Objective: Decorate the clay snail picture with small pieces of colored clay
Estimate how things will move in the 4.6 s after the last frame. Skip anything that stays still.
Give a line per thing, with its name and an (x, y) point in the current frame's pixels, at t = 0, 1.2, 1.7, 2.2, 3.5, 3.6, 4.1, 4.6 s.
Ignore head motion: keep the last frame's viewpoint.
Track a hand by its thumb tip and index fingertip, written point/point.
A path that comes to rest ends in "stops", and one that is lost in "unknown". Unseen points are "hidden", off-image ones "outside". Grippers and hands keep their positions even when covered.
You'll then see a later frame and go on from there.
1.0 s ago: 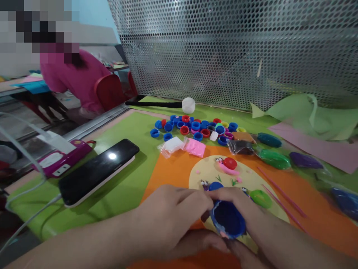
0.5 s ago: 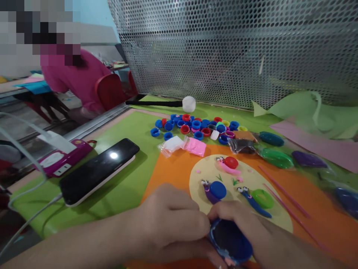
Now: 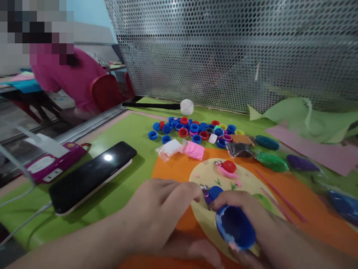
small blue plastic clay tub: (235, 228) (231, 246) (236, 260) (248, 237) (237, 261) (237, 264) (233, 248) (229, 241)
left hand: (233, 261)/(196, 205) (227, 267)/(195, 240) outside/(199, 267) unknown

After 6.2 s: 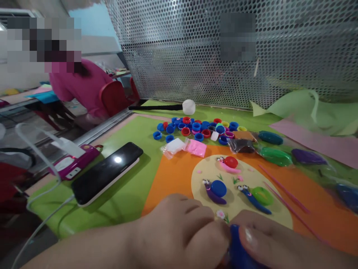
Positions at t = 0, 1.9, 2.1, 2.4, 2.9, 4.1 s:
small blue plastic clay tub: (241, 250) (244, 257) outside outside (267, 247) (260, 248)

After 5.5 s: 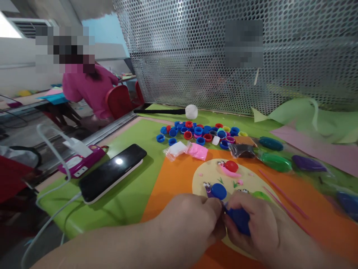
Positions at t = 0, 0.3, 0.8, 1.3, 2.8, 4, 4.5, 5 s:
small blue plastic clay tub: (238, 220) (240, 219) (249, 200) (256, 240) (245, 210) (224, 240) (228, 242) (232, 250)
left hand: (212, 223)/(210, 227) (212, 220)/(210, 227) (225, 204)/(215, 204) (223, 218)/(232, 217) outside/(238, 175) (246, 260)/(219, 229) (213, 214)/(212, 231) (214, 228)/(214, 239)
right hand: (229, 212)/(229, 217) (233, 211)/(236, 222) (241, 194)/(242, 191) unknown

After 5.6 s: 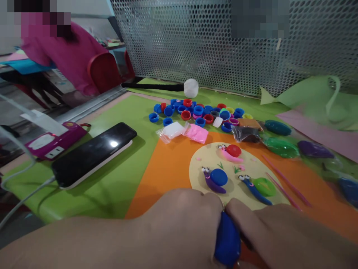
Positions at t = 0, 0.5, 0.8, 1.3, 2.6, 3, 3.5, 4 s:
small blue plastic clay tub: (227, 239) (229, 244) (233, 246) (231, 249) (229, 245) (225, 222) (234, 229) (224, 217)
left hand: (212, 249)/(212, 236) (216, 244)/(209, 229) (211, 240)/(213, 234) (206, 238)/(209, 235) (199, 218)/(207, 226) (206, 184)/(205, 210) (214, 187)/(209, 214) (220, 178)/(203, 208)
right hand: (224, 244)/(223, 235) (225, 236)/(219, 226) (234, 241)/(222, 236) (223, 249)/(211, 223) (219, 227)/(211, 230) (208, 231)/(200, 226) (222, 220)/(222, 247) (217, 231)/(207, 235)

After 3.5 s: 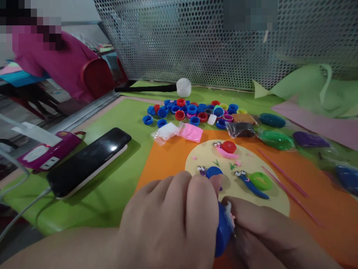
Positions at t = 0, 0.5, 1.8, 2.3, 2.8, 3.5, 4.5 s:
small blue plastic clay tub: (224, 228) (215, 217) (191, 199) (188, 202) (198, 216) (193, 202) (205, 211)
left hand: (201, 188)/(199, 215) (205, 179)/(193, 209) (190, 182)/(176, 192) (195, 186)/(178, 197) (197, 198)/(186, 205) (182, 194)/(183, 195) (192, 193)/(192, 198)
right hand: (214, 219)/(216, 247) (209, 231)/(201, 235) unknown

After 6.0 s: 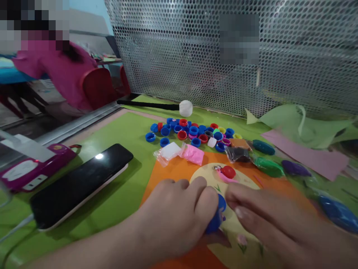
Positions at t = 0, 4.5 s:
left hand: (222, 241)/(201, 206) (200, 261)/outside

